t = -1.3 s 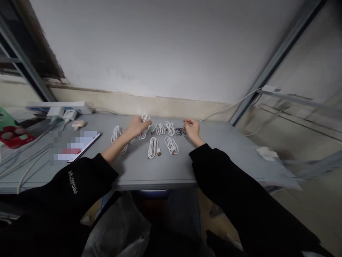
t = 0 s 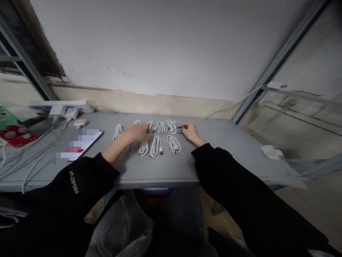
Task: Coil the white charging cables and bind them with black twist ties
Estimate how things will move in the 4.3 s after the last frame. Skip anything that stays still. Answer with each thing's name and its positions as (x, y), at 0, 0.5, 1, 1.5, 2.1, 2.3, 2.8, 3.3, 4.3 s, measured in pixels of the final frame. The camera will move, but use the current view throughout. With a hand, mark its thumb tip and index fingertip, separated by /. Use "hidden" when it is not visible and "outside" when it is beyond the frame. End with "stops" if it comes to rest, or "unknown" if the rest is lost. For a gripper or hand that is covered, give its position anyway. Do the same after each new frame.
coiled white charging cable: (127, 148) (127, 148) (127, 148) (126, 144) (146, 124) (155, 128) (161, 130) stops
left hand: (153, 136)/(148, 134) (133, 134)/(127, 129) (134, 134)/(129, 128) (133, 142)/(130, 141) (151, 114)/(148, 116) (161, 119)/(156, 119) (166, 125)/(161, 121) stops
right hand: (183, 129)/(180, 128) (183, 128)/(180, 128) (183, 128)/(180, 128) (182, 128)/(179, 127) (173, 121)/(173, 121) (162, 132)/(163, 128) (166, 128)/(165, 127) (165, 129)/(162, 128) (164, 127)/(165, 127)

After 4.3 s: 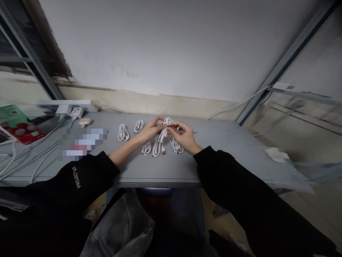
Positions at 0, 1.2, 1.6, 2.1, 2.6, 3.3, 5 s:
coiled white charging cable: (164, 131) (164, 129) (165, 128) (166, 121) (167, 125) (166, 126) (135, 139)
black twist tie: (167, 127) (168, 126) (168, 125) (170, 124) (174, 122) (180, 121) (188, 122)
left hand: (168, 124)/(166, 122) (167, 123)/(165, 121) (168, 124)/(167, 122) (169, 120)/(169, 119) (169, 124)/(168, 124) (167, 127)/(168, 118) (142, 126)/(142, 129)
right hand: (167, 127)/(168, 127) (169, 126)/(168, 129) (169, 126)/(169, 129) (171, 125)/(171, 130) (176, 121)/(177, 126) (179, 118)/(178, 123) (193, 121)/(191, 122)

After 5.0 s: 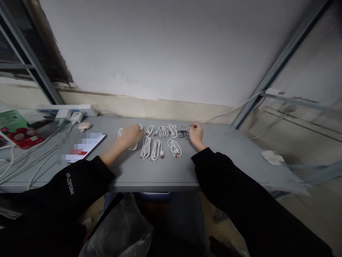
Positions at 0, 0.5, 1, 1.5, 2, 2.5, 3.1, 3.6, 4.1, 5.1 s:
coiled white charging cable: (120, 133) (120, 133) (120, 133) (120, 133) (125, 141) (132, 135) (145, 123) (149, 123) (166, 128) (171, 132)
left hand: (141, 130)/(141, 133) (142, 139)/(138, 131) unknown
right hand: (191, 125)/(190, 126) (192, 130)/(189, 129) (190, 130)/(187, 129) (189, 130)/(187, 128) (189, 129)/(187, 128) (188, 129)/(186, 128) (187, 129)/(185, 128) (186, 128)/(184, 127) (179, 124)/(176, 123) (175, 126)/(174, 131)

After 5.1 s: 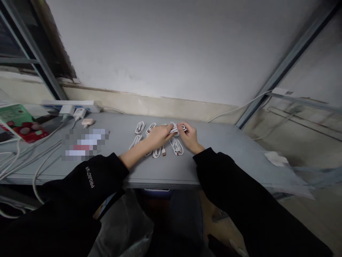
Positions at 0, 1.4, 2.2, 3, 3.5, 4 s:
coiled white charging cable: (174, 129) (160, 121) stops
left hand: (174, 133)/(171, 132) (163, 120)/(162, 129) (163, 120)/(161, 129) (163, 119)/(161, 129) (163, 120)/(163, 128) (166, 121)/(164, 128)
right hand: (178, 124)/(177, 129) (191, 129)/(191, 131) (179, 136)/(183, 136) (184, 127)/(185, 129) (184, 121)/(186, 123) (182, 121)/(183, 124)

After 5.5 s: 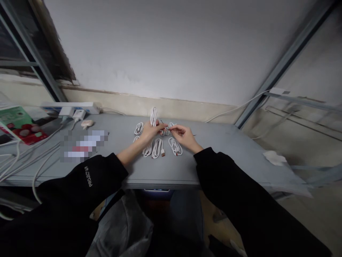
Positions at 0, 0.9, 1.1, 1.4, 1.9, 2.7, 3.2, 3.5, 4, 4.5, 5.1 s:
coiled white charging cable: (154, 120) (162, 123) (165, 126) (168, 126) (169, 125) (169, 124) (171, 123) (171, 126) (173, 127) (174, 128) (174, 132)
black twist tie: (167, 127) (180, 114) (171, 118) (169, 124) (169, 124) (167, 122) (167, 120) (168, 123) (171, 124) (170, 126) hidden
left hand: (167, 125)/(158, 125) (169, 122)/(162, 130) (170, 122)/(165, 133) (171, 118)/(165, 135) (172, 118)/(166, 134) (171, 116)/(167, 131) (173, 122)/(174, 126) (173, 125)/(175, 125) (174, 127)/(174, 134) (174, 129)/(173, 128) (175, 134)/(170, 136)
right hand: (168, 130)/(167, 131) (179, 120)/(177, 120) (173, 124)/(171, 125) (167, 129)/(167, 129) (169, 127)/(171, 129) (171, 124)/(172, 127) (169, 126)/(168, 125) (169, 126)/(169, 131) (171, 120)/(170, 131) (171, 123)/(172, 132) (169, 127)/(173, 137)

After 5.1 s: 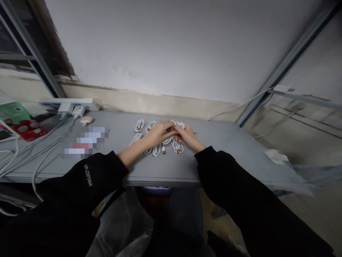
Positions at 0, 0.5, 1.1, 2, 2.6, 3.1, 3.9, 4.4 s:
coiled white charging cable: (175, 129) (173, 130) (171, 125) stops
left hand: (177, 131)/(171, 133) (176, 125)/(169, 130) (173, 121)/(168, 126) (175, 122)/(170, 126) (174, 124)/(171, 126) (173, 123)/(173, 126) (172, 122)/(171, 128) (170, 121)/(169, 124)
right hand: (170, 125)/(174, 134) (171, 120)/(173, 129) (171, 122)/(169, 125) (171, 122)/(171, 124) (172, 122)/(172, 123) stops

